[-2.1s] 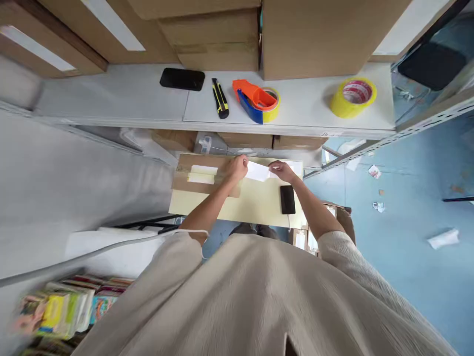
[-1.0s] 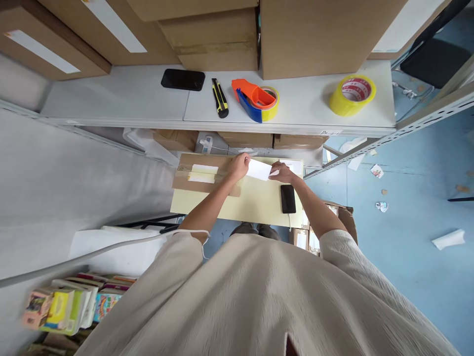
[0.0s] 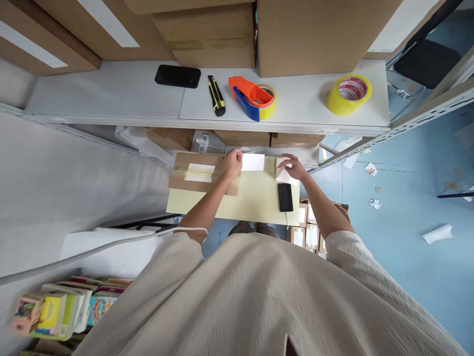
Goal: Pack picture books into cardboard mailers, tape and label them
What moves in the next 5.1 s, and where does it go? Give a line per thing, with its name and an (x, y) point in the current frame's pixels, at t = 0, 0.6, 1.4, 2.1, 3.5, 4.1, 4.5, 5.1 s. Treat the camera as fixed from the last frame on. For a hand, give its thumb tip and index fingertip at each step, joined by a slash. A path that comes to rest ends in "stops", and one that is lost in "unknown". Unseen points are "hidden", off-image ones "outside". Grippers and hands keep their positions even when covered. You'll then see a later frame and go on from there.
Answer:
white shipping label: (253, 162) (260, 167) (259, 170) (235, 169) (158, 179) (160, 184) (160, 171) (141, 184)
label backing paper: hidden hidden hidden hidden hidden hidden (136, 183) (96, 205)
left hand: (239, 156)/(243, 156) (248, 160)/(252, 161) (246, 163)/(251, 164) (223, 163)/(221, 163) (154, 185)/(157, 177) (149, 189)/(147, 179) (128, 190)/(121, 184) (89, 205)/(74, 205)
right hand: (284, 168)/(278, 167) (292, 176)/(298, 174) (294, 169)/(297, 171) (246, 169)/(254, 171) (160, 185)/(164, 186) (168, 179)/(173, 181) (164, 165)/(172, 171) (132, 176)/(143, 178)

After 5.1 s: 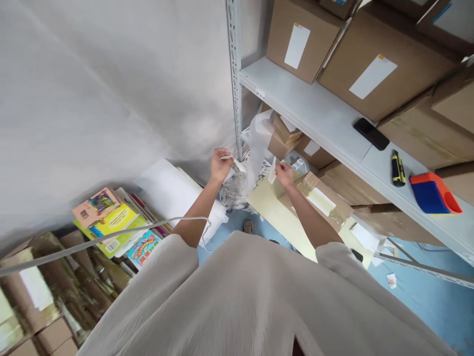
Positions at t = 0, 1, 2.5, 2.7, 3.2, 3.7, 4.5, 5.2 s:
white shipping label: (273, 171) (295, 176) (318, 198) (318, 198) (318, 198) (317, 200) (382, 282) outside
taped cardboard mailer: (318, 203) (318, 203) (318, 203) (318, 203) (318, 203) (315, 200) (380, 280) outside
left hand: (232, 159)/(225, 151) (282, 161)/(279, 160) (308, 191)/(315, 186) (309, 192)/(314, 189) (308, 204)/(314, 191) (296, 196)/(301, 182) (350, 261)/(369, 253) outside
right hand: (275, 162)/(277, 168) (299, 179)/(301, 181) (326, 206)/(335, 194) (326, 205)/(336, 195) (312, 208)/(323, 199) (319, 221)/(336, 215) (354, 303)/(390, 311) outside

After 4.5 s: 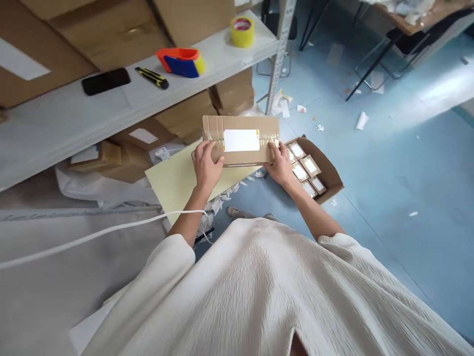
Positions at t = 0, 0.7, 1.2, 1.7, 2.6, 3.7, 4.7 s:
white shipping label: (241, 140) (353, 162) (346, 164) (335, 173) (318, 179) (324, 179) (324, 179)
taped cardboard mailer: (241, 140) (349, 163) (341, 167) (332, 175) (321, 179) (321, 172) (321, 172)
left hand: (222, 159)/(216, 141) (315, 165)/(321, 152) (315, 174)/(313, 164) (314, 193)/(309, 190) (298, 191)/(299, 191) (298, 190)/(299, 187) (282, 160)/(283, 155)
right hand: (262, 164)/(269, 141) (347, 190)/(367, 176) (344, 193)/(352, 180) (334, 188)/(338, 180) (310, 188)/(317, 182) (302, 196)/(307, 195) (304, 161)/(302, 158)

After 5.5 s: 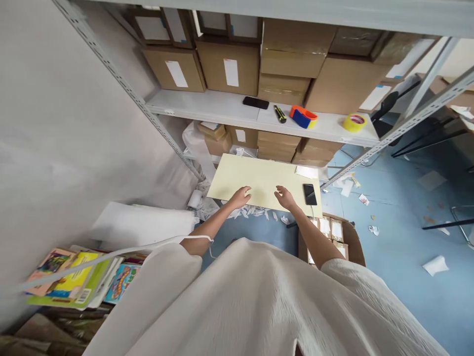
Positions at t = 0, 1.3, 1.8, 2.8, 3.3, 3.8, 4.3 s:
small pink picture book: (52, 269) (52, 269) (52, 269) (69, 259) (145, 203) (227, 180) (253, 179)
left hand: (250, 195)/(252, 189) (166, 249)/(161, 244) (95, 281)/(91, 272) (85, 273)/(78, 266) (147, 219)/(144, 212) unknown
right hand: (275, 192)/(274, 187) (181, 217)/(177, 218) (124, 244)/(124, 244) (92, 241)/(98, 238) (165, 197)/(166, 196) (239, 182)/(238, 181) (264, 186)/(263, 185)

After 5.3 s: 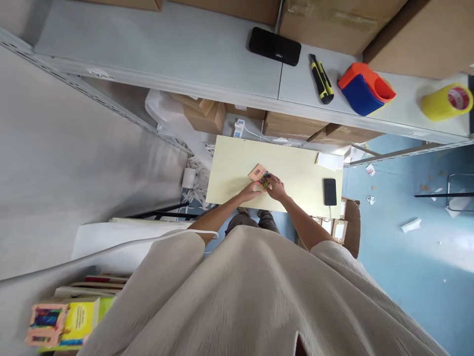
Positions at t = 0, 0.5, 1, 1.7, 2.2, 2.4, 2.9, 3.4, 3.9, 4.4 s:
small pink picture book: (261, 176) (263, 177) (263, 176) (249, 173) (248, 173) (248, 173) (247, 170) (242, 173) (239, 166) (226, 153)
left hand: (261, 194)/(262, 186) (262, 188)/(265, 181) (262, 191)/(264, 184) (241, 180)/(244, 177) (244, 188)/(248, 179) (245, 190)/(248, 178) (244, 181)/(247, 175) (235, 185)/(240, 177) (236, 191)/(241, 176) (227, 181)/(228, 163)
right hand: (267, 189)/(263, 179) (266, 192)/(265, 183) (266, 180)/(268, 177) (255, 180)/(255, 182) (255, 182)/(255, 180) (255, 182)/(255, 181) (247, 174)/(246, 177) (247, 182)/(246, 181) (250, 194)/(243, 180) (237, 180)/(232, 167)

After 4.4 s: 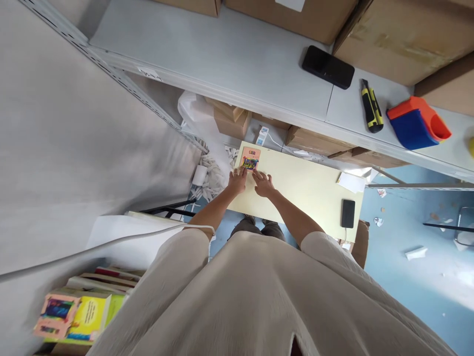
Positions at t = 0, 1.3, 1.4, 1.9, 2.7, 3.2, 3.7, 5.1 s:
orange and blue tape dispenser: (418, 124) (418, 124) (418, 124) (405, 124) (366, 187) (329, 205) (332, 204) (325, 204)
left hand: (246, 188)/(248, 169) (250, 189)/(250, 170) (253, 190)/(254, 171) (272, 193)/(274, 174) (291, 205)/(294, 194) (287, 211)/(288, 203) (290, 209)/(291, 199) (295, 216)/(293, 207)
right hand: (256, 188)/(252, 173) (278, 194)/(278, 182) (299, 187)/(299, 175) (398, 137)/(412, 124) (357, 200)/(357, 196) (326, 216)/(325, 211) (331, 213)/(330, 211) (337, 218)/(346, 213)

